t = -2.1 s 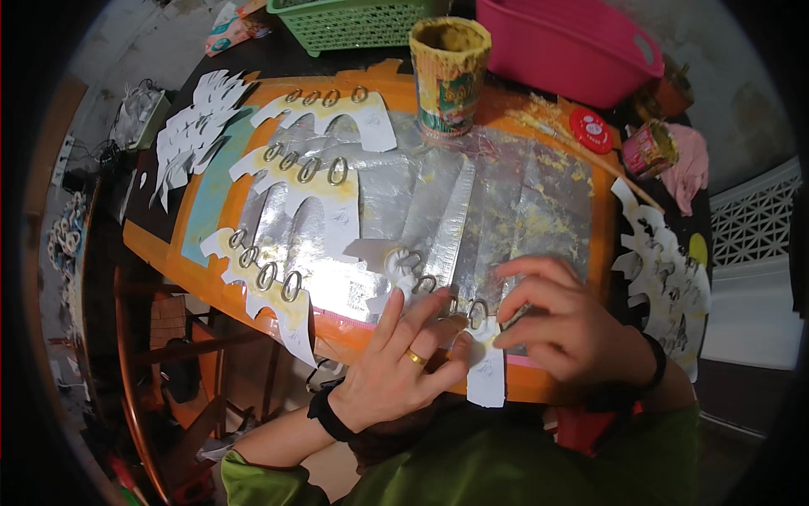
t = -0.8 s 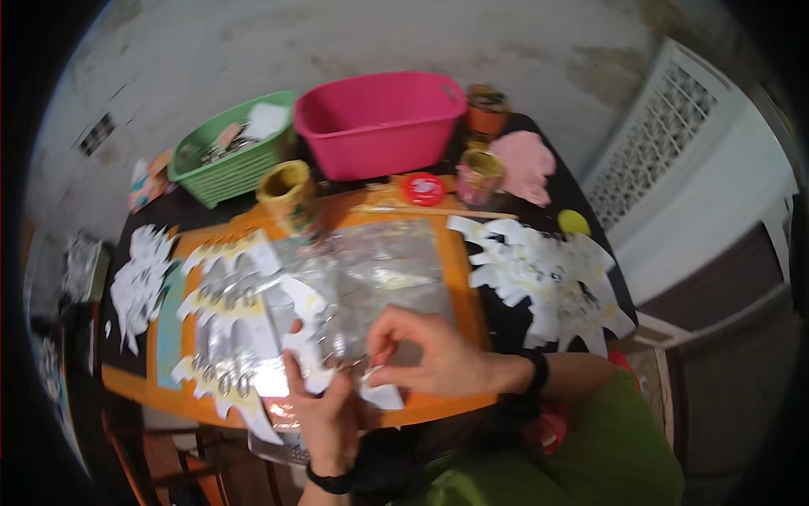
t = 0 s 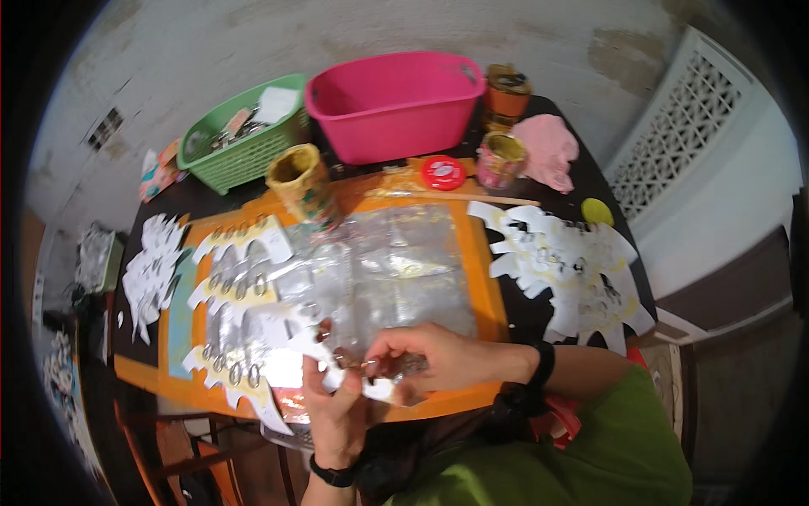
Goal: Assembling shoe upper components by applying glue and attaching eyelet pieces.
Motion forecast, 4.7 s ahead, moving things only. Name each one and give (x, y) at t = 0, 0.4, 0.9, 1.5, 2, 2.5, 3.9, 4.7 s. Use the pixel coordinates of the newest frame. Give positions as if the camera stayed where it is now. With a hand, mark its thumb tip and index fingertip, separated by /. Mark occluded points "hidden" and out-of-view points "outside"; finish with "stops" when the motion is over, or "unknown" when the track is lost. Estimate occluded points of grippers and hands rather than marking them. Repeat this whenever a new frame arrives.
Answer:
white shoe upper piece with metal rings: (339, 364) (362, 350) (381, 359) (384, 392) (389, 390) (390, 382) (409, 363) (439, 308)
left hand: (363, 372)/(328, 325) (410, 367)/(360, 331) (399, 384)/(332, 312) (398, 398)/(373, 342) (368, 385)/(368, 332) (353, 355)/(362, 331) (296, 354)/(334, 333) (389, 381)/(379, 358)
right hand: (389, 400)/(377, 367) (402, 353)/(384, 341) (394, 379)/(403, 367) (407, 392)/(412, 383) (404, 397)/(408, 379) (400, 347)/(398, 371) (389, 354)/(388, 337) (521, 256)/(531, 234)

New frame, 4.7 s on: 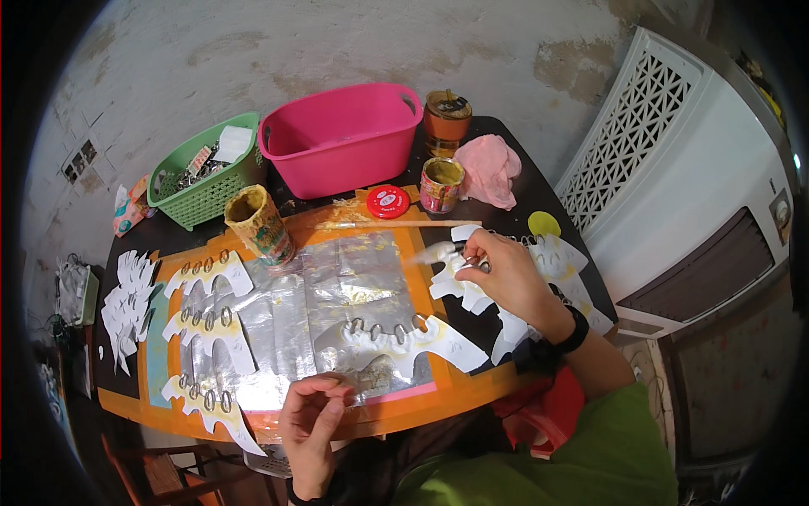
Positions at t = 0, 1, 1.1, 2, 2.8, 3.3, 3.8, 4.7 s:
white shoe upper piece with metal rings: (465, 276) (354, 363) (355, 367) (349, 379) (356, 396) (345, 388) (344, 399) (347, 390)
left hand: (339, 404)/(328, 383) (357, 375)/(343, 367) (356, 377)/(342, 367) (346, 381)/(335, 377) (352, 395)/(314, 368) (365, 405)/(277, 341) (368, 413)/(290, 343) (369, 421)/(303, 343)
right hand: (460, 276)/(467, 254) (363, 381)/(364, 356) (361, 382)/(361, 359) (357, 389)/(364, 371) (347, 392)/(363, 383) (341, 376)/(355, 373) (345, 385)/(355, 394) (344, 391)/(355, 390)

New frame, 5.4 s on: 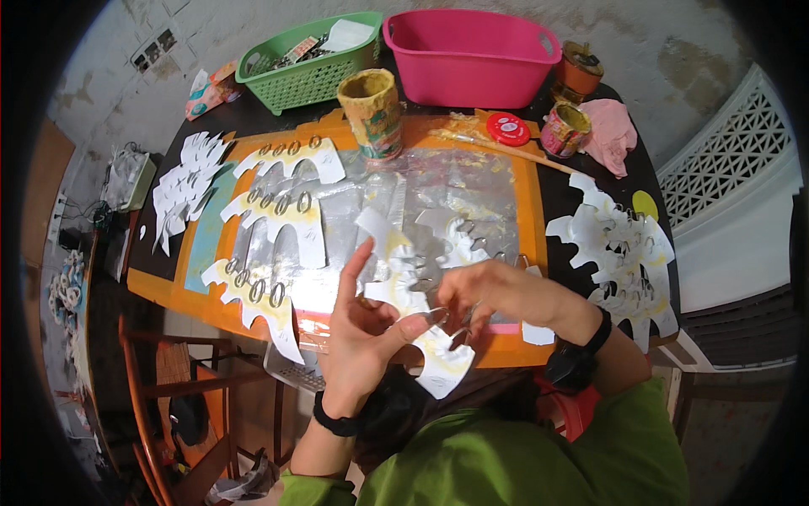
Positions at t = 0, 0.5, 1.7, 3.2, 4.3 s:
white shoe upper piece with metal rings: (411, 304) (394, 325) (467, 281) hidden hidden
white shoe upper piece with metal rings: (255, 299) (255, 299) (255, 299) (262, 294) (338, 290)
left hand: (426, 320)/(364, 246) (397, 316)/(338, 253) (422, 329)/(407, 282) (248, 297)/(236, 269) (263, 300)/(263, 296)
right hand: (451, 278)/(441, 313) (404, 349)/(429, 344) (480, 295)/(499, 258) (351, 347)/(316, 336) (444, 291)/(424, 289)

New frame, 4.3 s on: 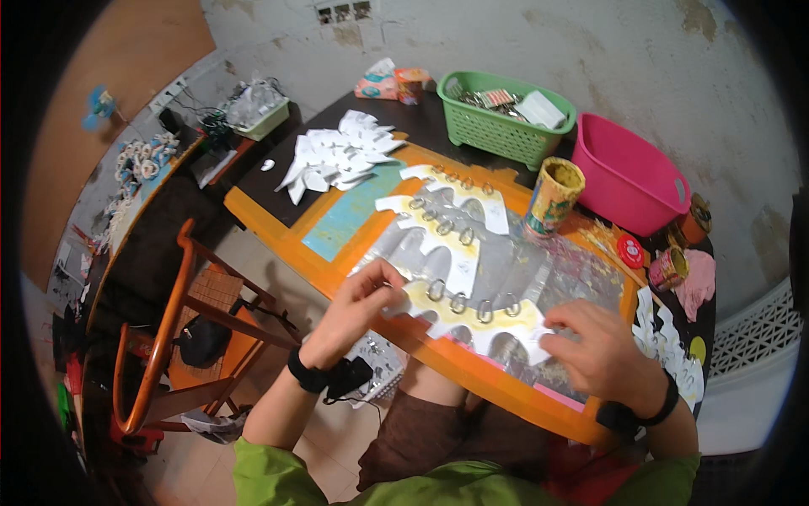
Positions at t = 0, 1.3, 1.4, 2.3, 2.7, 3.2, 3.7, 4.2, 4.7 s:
white shoe upper piece with metal rings: (470, 319) (499, 367) (499, 368) (496, 366) (496, 365) (493, 365) (495, 373) (483, 371) (483, 375)
left hand: (401, 294)/(403, 290) (464, 366)/(456, 332) (466, 367)/(457, 334) (470, 364)/(453, 322) (471, 360)/(446, 317) (470, 360)/(431, 309) (473, 379)/(469, 327) (464, 369)/(474, 320) (468, 373)/(471, 357)
right hand: (560, 355)/(549, 348) (483, 350)/(482, 342) (482, 351)/(482, 343) (484, 346)/(482, 342) (486, 346)/(482, 344) (482, 347)/(479, 343) (480, 360)/(484, 354) (483, 369)/(491, 362) (492, 376)/(489, 367)

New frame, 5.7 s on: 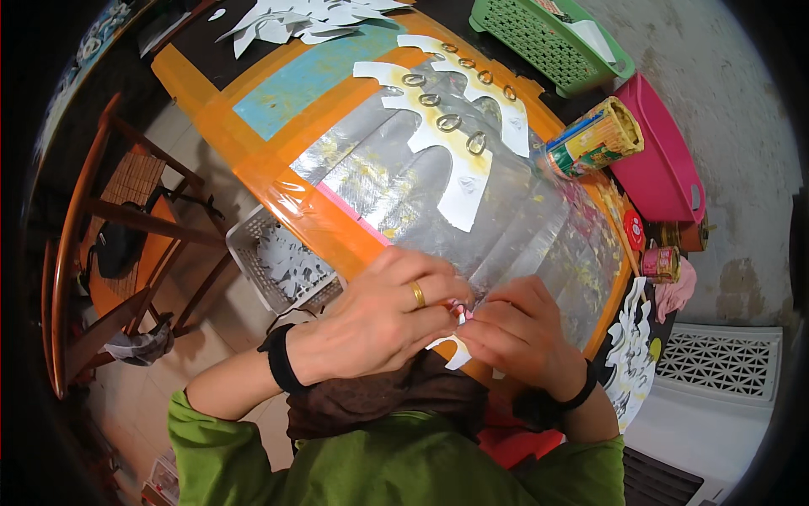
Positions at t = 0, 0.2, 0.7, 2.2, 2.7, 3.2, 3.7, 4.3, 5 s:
white shoe upper piece with metal rings: (460, 339) (457, 332) (452, 337) (453, 343) (448, 344) (447, 346) (441, 335) (466, 325) (473, 327)
left hand: (448, 334)/(452, 322) (440, 333)/(441, 321) (444, 330)/(438, 319) (410, 319)/(443, 311) (421, 319)/(439, 313) (396, 326)/(427, 321) (383, 332)/(413, 331) (409, 322)/(442, 318) (443, 326)/(431, 309)
right hand: (473, 343)/(470, 331) (470, 340)/(469, 332) (465, 348)/(468, 339) (458, 356)/(454, 335) (456, 356)/(449, 338) (461, 359)/(449, 337) (449, 371)/(445, 348) (478, 354)/(478, 334) (477, 360)/(476, 347)

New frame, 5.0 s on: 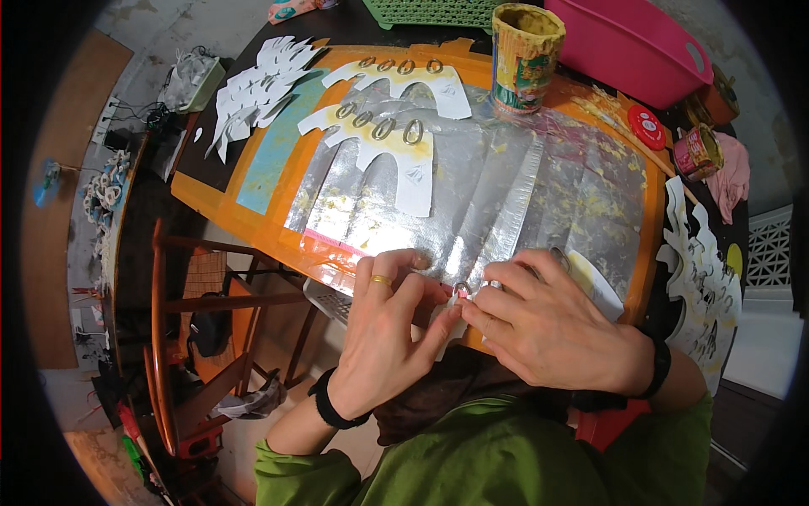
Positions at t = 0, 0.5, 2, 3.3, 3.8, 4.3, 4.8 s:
left hand: (451, 314)/(434, 302) (442, 321)/(430, 320) (438, 327)/(430, 324) (434, 340)/(453, 316) (467, 372)/(462, 337) (476, 371)/(464, 338) (470, 377)/(460, 331)
right hand: (492, 341)/(490, 327) (494, 337)/(479, 312) (493, 334)/(483, 319) (501, 326)/(485, 309) (496, 334)/(494, 328) (493, 331)/(506, 329) (490, 332)/(495, 320)

